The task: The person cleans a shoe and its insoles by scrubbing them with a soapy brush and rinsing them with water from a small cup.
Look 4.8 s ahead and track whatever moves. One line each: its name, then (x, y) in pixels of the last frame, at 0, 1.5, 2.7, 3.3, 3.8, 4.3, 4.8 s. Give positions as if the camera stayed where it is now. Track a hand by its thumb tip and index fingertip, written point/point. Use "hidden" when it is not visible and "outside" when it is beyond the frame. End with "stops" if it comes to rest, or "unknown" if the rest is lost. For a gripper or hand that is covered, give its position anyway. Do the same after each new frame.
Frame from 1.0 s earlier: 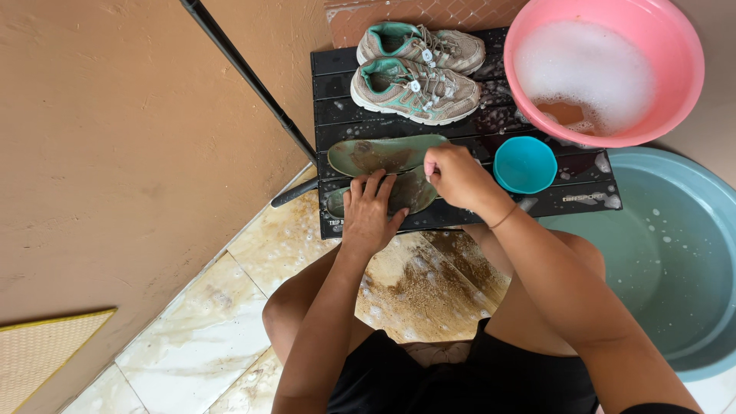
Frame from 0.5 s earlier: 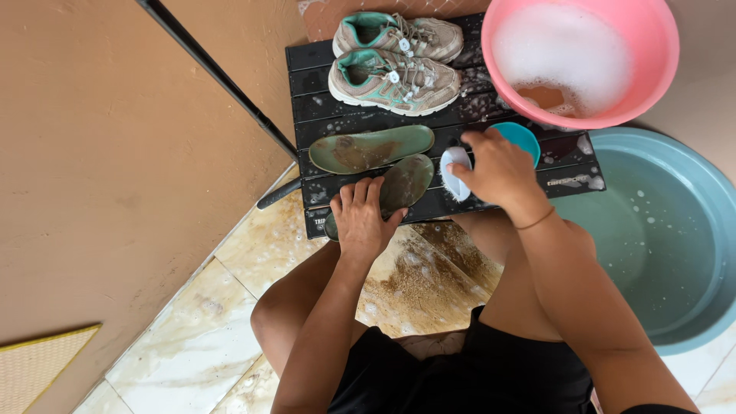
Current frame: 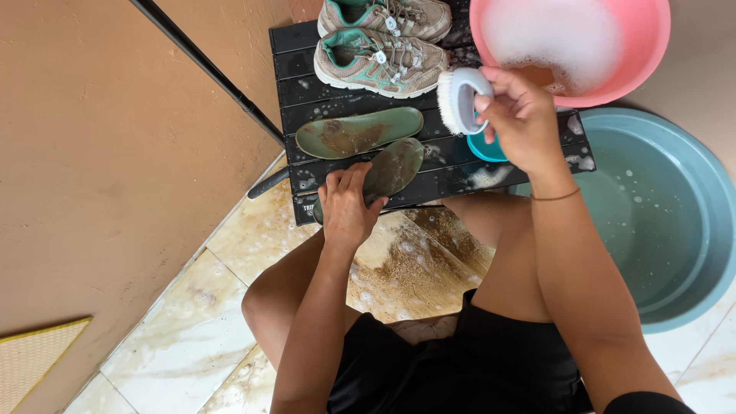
white scrub brush: (463, 100) (401, 156) stops
small teal cup: (488, 143) (500, 130) (611, 202) (590, 201) (565, 226) (597, 174) (516, 139)
left hand: (385, 202)/(368, 166) (455, 196)/(455, 171) (567, 187)/(584, 167) (412, 200)/(420, 186) (524, 180)/(533, 166) (480, 194)/(487, 174) (471, 179)/(479, 171)
right hand: (478, 100)/(479, 73) (483, 155)/(498, 144) (582, 217)/(617, 206) (572, 215)/(601, 223) (546, 233)/(569, 227) (572, 203)/(606, 178) (512, 172)/(523, 138)

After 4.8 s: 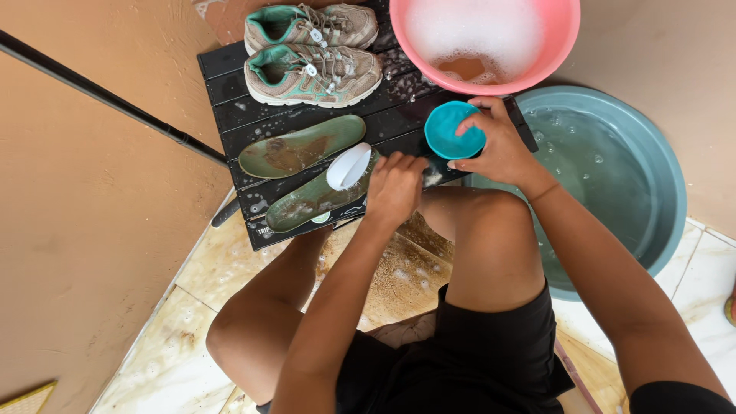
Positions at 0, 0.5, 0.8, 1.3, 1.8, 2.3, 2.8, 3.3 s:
white scrub brush: (348, 167) (348, 167) (346, 161) (338, 186) (329, 196) (330, 193) (346, 176) (356, 151)
green insole: (322, 193) (326, 188) (328, 194) (334, 195) (335, 188) (336, 188) (334, 190) (340, 177)
left hand: (419, 175)/(425, 167) (323, 208)/(309, 174) (331, 221)/(313, 186) (339, 220)/(317, 185) (336, 219)/(315, 186) (337, 217)/(316, 186) (339, 221)/(316, 184) (341, 206)/(320, 170)
right hand: (454, 163)/(458, 129) (392, 171)/(379, 141) (345, 182)/(336, 152) (335, 202)/(325, 180) (326, 215)/(314, 195) (329, 212)/(319, 191) (337, 187)/(339, 172) (335, 164)/(340, 139)

